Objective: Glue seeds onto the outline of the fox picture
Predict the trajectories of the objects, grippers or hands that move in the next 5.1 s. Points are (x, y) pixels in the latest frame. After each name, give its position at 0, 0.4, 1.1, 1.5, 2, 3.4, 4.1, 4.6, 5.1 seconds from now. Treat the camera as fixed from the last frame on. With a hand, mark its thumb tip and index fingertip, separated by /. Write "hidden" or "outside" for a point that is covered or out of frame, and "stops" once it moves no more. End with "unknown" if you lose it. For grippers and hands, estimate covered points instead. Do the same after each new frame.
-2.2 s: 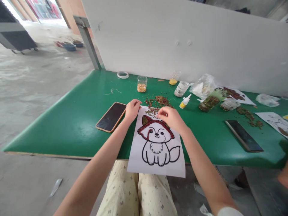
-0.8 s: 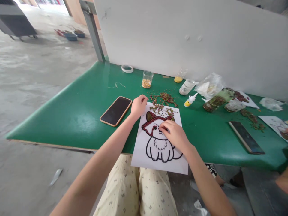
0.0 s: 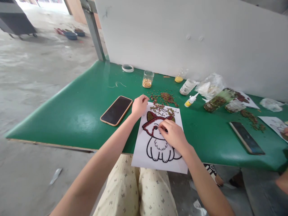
left hand: (146, 100)/(149, 101) (147, 100)/(149, 101) (146, 100)/(149, 102) (147, 100)/(150, 102) (147, 100)/(149, 101) (148, 101)/(149, 102) (147, 101)/(149, 101) (162, 101)/(165, 110) (161, 110)/(165, 106)
right hand: (160, 128)/(160, 130) (161, 127)/(160, 130) (159, 127)/(160, 130) (159, 127)/(160, 130) (160, 127)/(160, 129) (160, 128)/(158, 128) (170, 121)/(168, 121) (165, 104)/(164, 104) (167, 105)/(162, 105)

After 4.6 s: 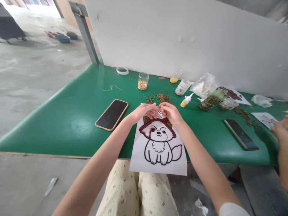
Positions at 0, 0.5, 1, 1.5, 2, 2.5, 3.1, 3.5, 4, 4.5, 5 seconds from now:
left hand: (157, 102)/(161, 111) (157, 112)/(161, 108) (159, 109)/(160, 109) (158, 109)/(157, 110) (158, 107)/(157, 108) (145, 103)/(145, 106) (147, 102)/(145, 105) (144, 102)/(145, 104) (145, 104)/(144, 105) stops
right hand: (161, 106)/(159, 106) (162, 106)/(157, 106) (159, 108)/(156, 107) (158, 110)/(156, 108) (160, 111)/(155, 106) (177, 98)/(178, 101) (176, 102)/(177, 104) (178, 103)/(176, 101) (169, 98)/(167, 99) (169, 99)/(168, 101) (164, 115)/(164, 117)

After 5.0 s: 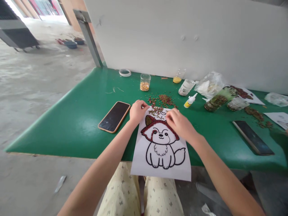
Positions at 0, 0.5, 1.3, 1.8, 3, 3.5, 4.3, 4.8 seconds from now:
right hand: (167, 117)/(167, 119) (161, 135)/(162, 139) (161, 136)/(161, 138) (160, 135)/(160, 137) (159, 134)/(158, 136) (160, 134)/(159, 136) (160, 134)/(159, 136) (162, 132)/(161, 134)

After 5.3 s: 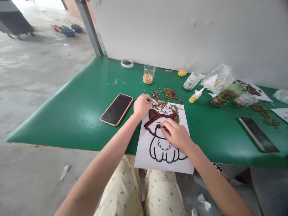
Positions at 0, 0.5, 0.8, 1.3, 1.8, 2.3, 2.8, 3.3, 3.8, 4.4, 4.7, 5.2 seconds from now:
left hand: (154, 102)/(151, 104) (149, 95)/(150, 102) (145, 93)/(143, 101) (141, 91)/(141, 95) (141, 92)/(142, 95) (141, 93)/(143, 95) (142, 93)/(143, 96) (142, 93)/(143, 96) (142, 93)/(144, 96) (142, 94)/(143, 95) (141, 94)/(143, 94) (140, 95)/(145, 92)
right hand: (163, 128)/(162, 130) (179, 117)/(175, 117) (185, 111)/(178, 107) (178, 100)/(170, 98) (162, 126)/(162, 124) (162, 126)/(163, 124) (161, 125)/(164, 124) (162, 125)/(164, 124) (166, 106)/(170, 106) (186, 97)/(181, 93) (181, 100)/(175, 94) (177, 100)/(173, 99)

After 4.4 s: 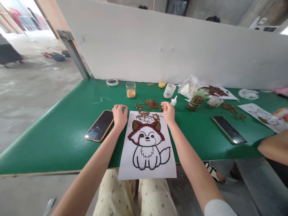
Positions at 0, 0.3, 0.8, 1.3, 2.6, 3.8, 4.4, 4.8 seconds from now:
left hand: (125, 108)/(127, 109) (125, 109)/(127, 109) (124, 110)/(129, 107) (127, 111)/(131, 110) (129, 112)/(131, 111) stops
right hand: (165, 106)/(161, 103) (162, 109)/(157, 104) (159, 109)/(155, 109) (160, 109)/(158, 108) (165, 110)/(160, 103) (153, 115)/(153, 116) (146, 140)/(146, 140) (148, 139)/(147, 139)

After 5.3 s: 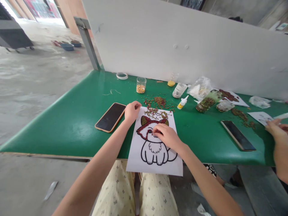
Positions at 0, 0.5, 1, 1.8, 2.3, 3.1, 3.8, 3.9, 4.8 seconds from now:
left hand: (138, 108)/(141, 107) (138, 108)/(141, 107) (138, 108)/(142, 107) (138, 108)/(142, 107) (139, 108)/(142, 107) (137, 107)/(140, 106) (159, 117)/(160, 116) (159, 116)/(157, 119) (142, 107)/(139, 110)
right hand: (154, 133)/(154, 134) (154, 134)/(154, 135) (154, 133)/(153, 135) (153, 134)/(154, 135) (158, 128)/(158, 129) (194, 105)/(194, 102) (172, 107)/(160, 112) (171, 107)/(159, 112) (180, 105)/(186, 101)

